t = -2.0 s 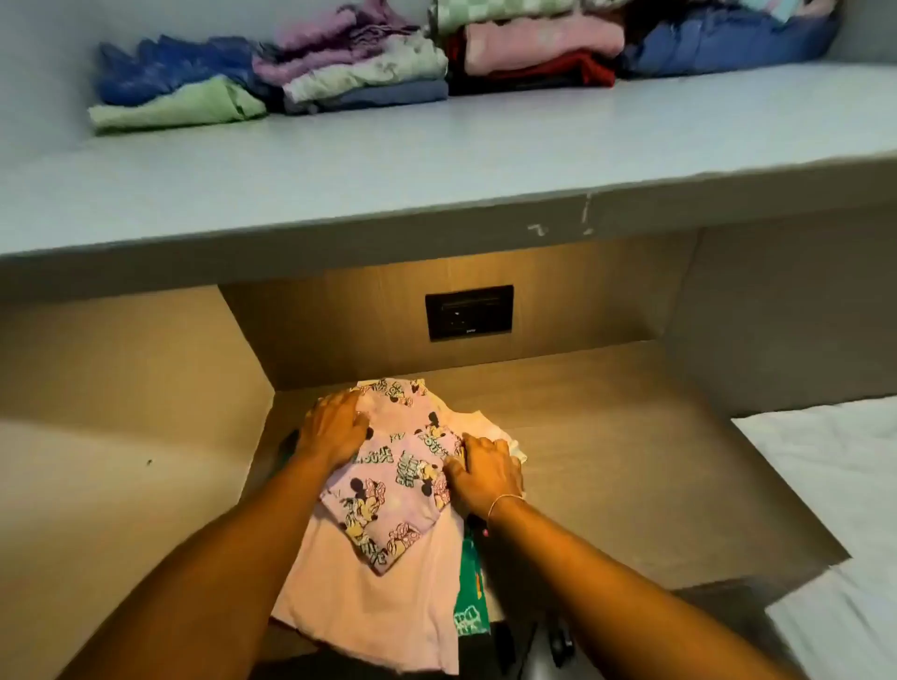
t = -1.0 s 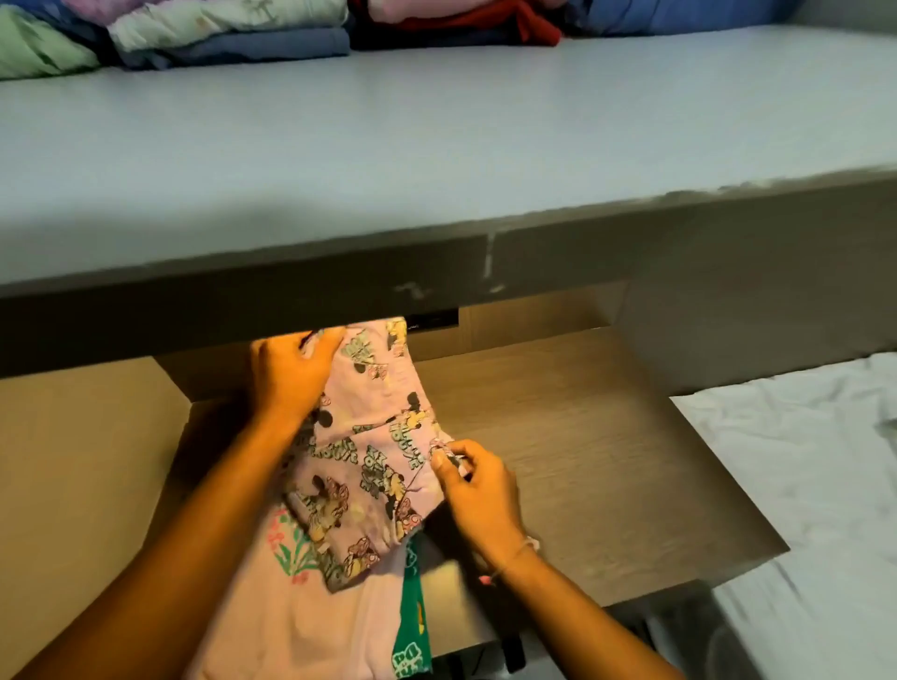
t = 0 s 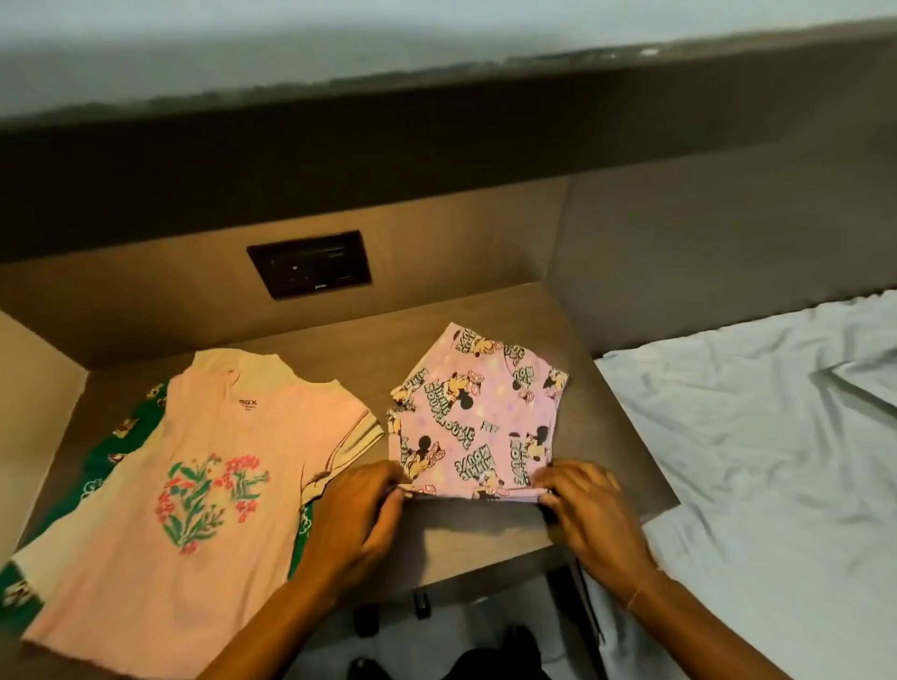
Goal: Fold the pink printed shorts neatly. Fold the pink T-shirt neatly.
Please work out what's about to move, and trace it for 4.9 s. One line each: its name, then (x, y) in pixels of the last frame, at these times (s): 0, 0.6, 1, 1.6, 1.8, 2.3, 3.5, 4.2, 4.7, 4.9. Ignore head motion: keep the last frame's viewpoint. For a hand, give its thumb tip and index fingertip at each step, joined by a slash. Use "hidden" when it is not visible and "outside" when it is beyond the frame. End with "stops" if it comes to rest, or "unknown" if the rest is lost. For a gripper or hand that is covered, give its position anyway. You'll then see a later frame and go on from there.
pink printed shorts: (475, 418) (502, 461) (485, 456) (493, 475) (493, 471) (487, 458) (581, 444) (569, 447) stops
pink floral T-shirt: (203, 512) (203, 512) (203, 512) (203, 512) (203, 512) (203, 512) (203, 512) (129, 483) (95, 480) (86, 480)
left hand: (405, 489)/(413, 485) (473, 392)/(462, 367) (457, 456)/(466, 427) (464, 549)/(460, 535) (457, 478)/(457, 472) (447, 466)/(414, 460) (565, 479)/(539, 419) (159, 541)/(122, 497) (153, 559)/(145, 558) (97, 545)/(90, 553)
right hand: (539, 498)/(534, 489) (553, 444)/(561, 420) (524, 525)/(516, 489) (528, 538)/(519, 511) (520, 490)/(523, 480) (516, 462)/(535, 425) (597, 467)/(609, 417) (251, 462)/(238, 429) (229, 450)/(219, 417) (209, 465)/(195, 418)

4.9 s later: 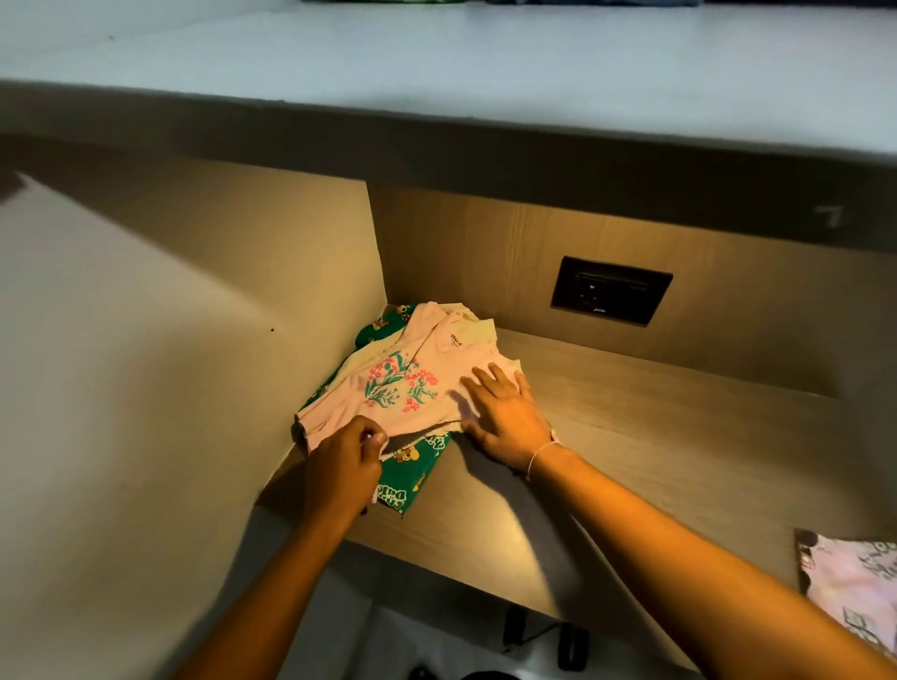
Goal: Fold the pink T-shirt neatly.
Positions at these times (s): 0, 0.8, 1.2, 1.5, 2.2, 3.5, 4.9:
pink floral T-shirt: (402, 386) (511, 404) (635, 502) (683, 405) (644, 515) (636, 505) (658, 497)
left hand: (382, 435)/(376, 438) (446, 294)/(442, 305) (513, 364)/(518, 379) (544, 286)/(562, 290) (501, 523)/(501, 530) (563, 447)/(563, 436) (623, 637)/(630, 572)
right hand: (463, 418)/(464, 375) (732, 342)/(694, 300) (771, 411)/(762, 425) outside/(872, 348) (818, 656)/(784, 615) (743, 526)/(740, 510) (664, 652)/(662, 564)

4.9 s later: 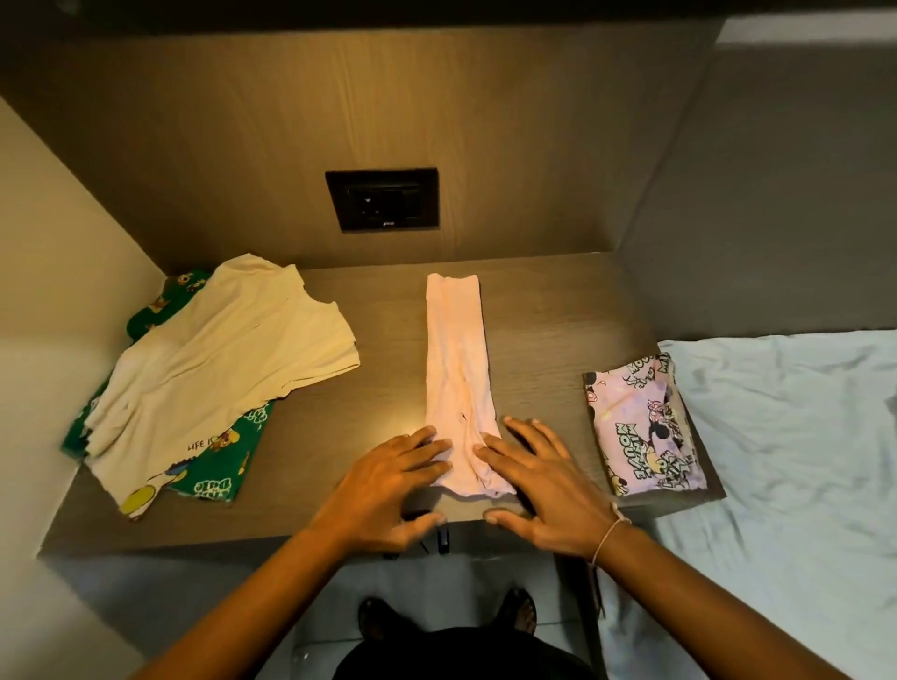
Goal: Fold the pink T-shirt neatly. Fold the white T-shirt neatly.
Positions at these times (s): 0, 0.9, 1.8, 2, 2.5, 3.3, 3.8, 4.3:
pink floral T-shirt: (461, 386) (443, 384) (493, 369) (620, 380) (689, 414) (603, 392) stops
white T-shirt: (217, 367) (217, 367) (217, 367) (217, 367) (217, 367) (217, 367) (211, 353) (224, 300)
left hand: (448, 515)/(454, 457) (427, 334)/(421, 341) (484, 399)/(459, 329) (585, 414)/(563, 326) (637, 464)/(617, 379) (168, 491)/(158, 465) (114, 471)/(111, 470) (28, 253)/(34, 259)
right hand: (483, 512)/(476, 441) (464, 346)/(471, 340) (515, 395)/(533, 357) (619, 400)/(656, 358) (652, 414)/(664, 366) (310, 373)/(298, 341) (316, 347)/(315, 344) (317, 190)/(318, 190)

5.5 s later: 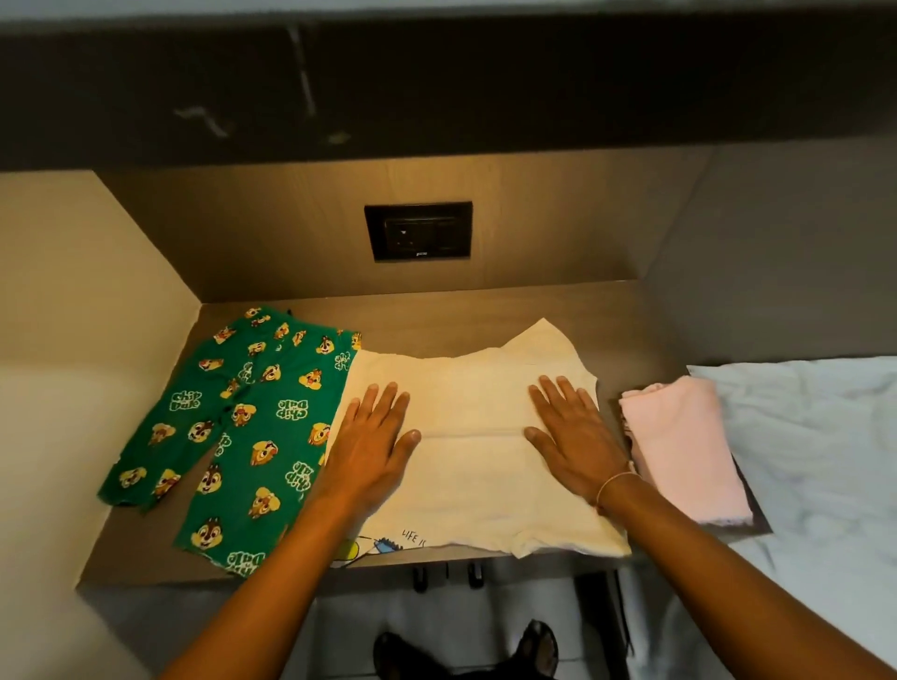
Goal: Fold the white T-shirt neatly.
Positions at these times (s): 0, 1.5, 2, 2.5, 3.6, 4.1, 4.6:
white T-shirt: (474, 449) (474, 443) (475, 444) (471, 448) (475, 425) (494, 490) (478, 432)
left hand: (416, 429)/(405, 391) (424, 415)/(413, 377) (403, 410)/(397, 392) (370, 458)/(380, 434) (458, 502)/(469, 437) (464, 596)/(471, 574) (446, 383)/(443, 398)
right hand: (532, 426)/(539, 381) (517, 436)/(520, 388) (557, 404)/(542, 377) (569, 464)/(559, 439) (510, 565)/(507, 502) (551, 599)/(533, 574) (482, 368)/(481, 359)

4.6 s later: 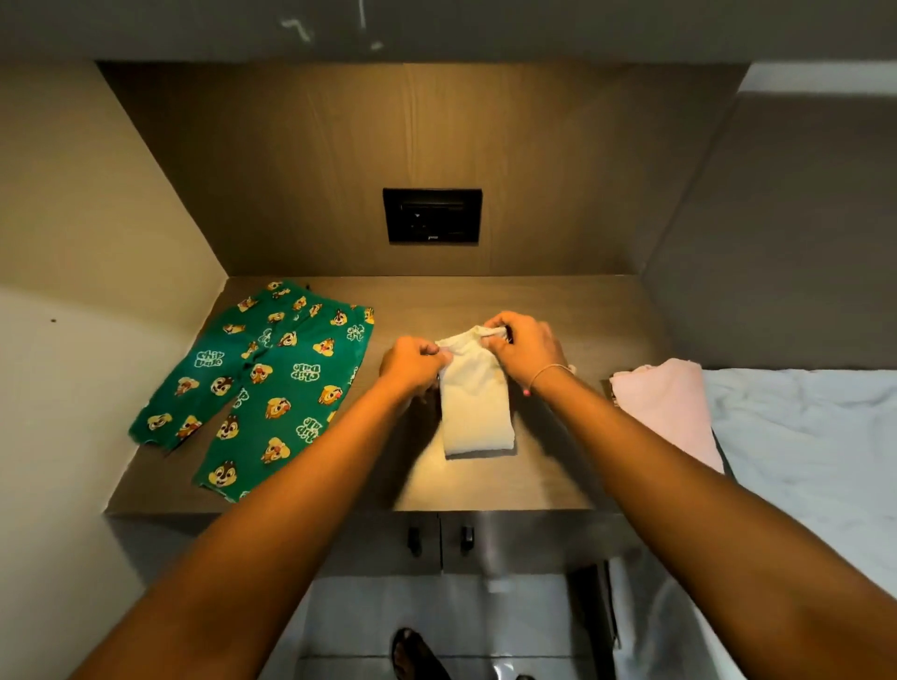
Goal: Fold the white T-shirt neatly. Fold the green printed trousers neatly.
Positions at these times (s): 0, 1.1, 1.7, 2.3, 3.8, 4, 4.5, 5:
white T-shirt: (475, 395) (485, 390) (524, 397) (688, 425) (677, 421) stops
green printed trousers: (264, 379) (264, 379) (264, 379) (264, 379) (299, 428) (367, 420) (411, 287) (449, 405)
left hand: (449, 354)/(445, 368) (472, 394)/(441, 372) (518, 406)/(480, 350) (674, 456)/(645, 386) (219, 472)/(220, 443) (236, 414)/(253, 396) (238, 281)/(251, 258) (421, 362)/(427, 335)
right hand: (482, 341)/(482, 333) (494, 403)/(514, 377) (542, 400)/(544, 361) (704, 437)/(712, 407) (396, 355)/(402, 356) (424, 335)/(425, 337) (517, 333)/(516, 324) (505, 433)/(523, 399)

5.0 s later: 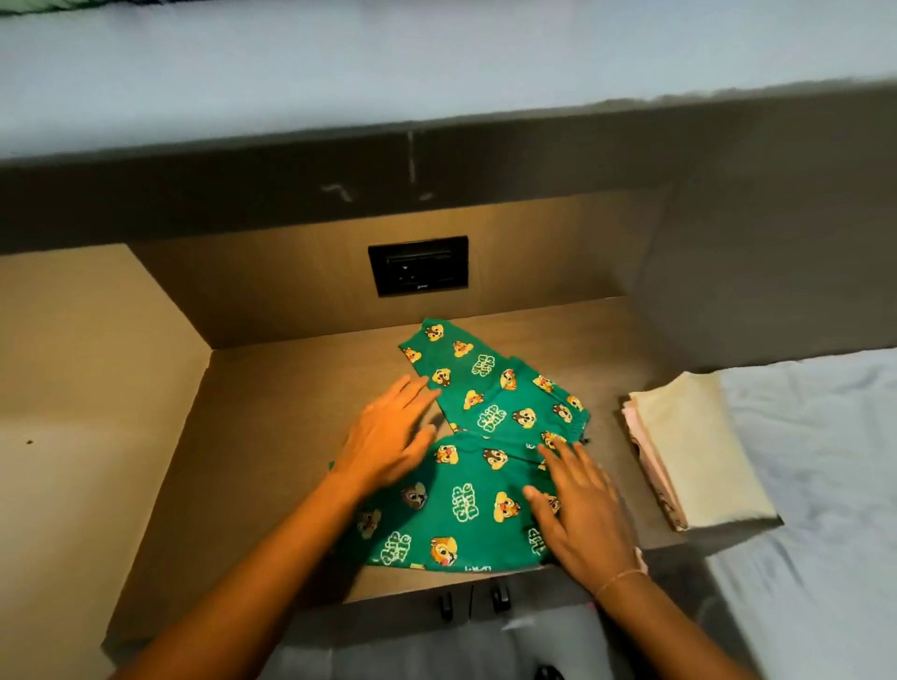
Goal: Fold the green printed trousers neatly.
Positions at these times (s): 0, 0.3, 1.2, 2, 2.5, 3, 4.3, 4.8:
green printed trousers: (462, 456) (453, 452) (468, 466) (483, 475) (486, 486) (499, 469) (713, 431) (696, 449)
left hand: (430, 420)/(432, 388) (424, 384)/(413, 355) (318, 467)/(325, 468) (495, 563)/(499, 529) (489, 602)/(490, 576) (453, 465)/(456, 463) (698, 450)/(674, 392) (684, 457)/(661, 409)
right hand: (530, 484)/(541, 443) (519, 484)/(541, 437) (540, 560)/(540, 562) (568, 562)/(554, 525) (579, 592)/(549, 553) (522, 450)/(527, 436) (749, 428)/(747, 386) (714, 443)/(718, 403)

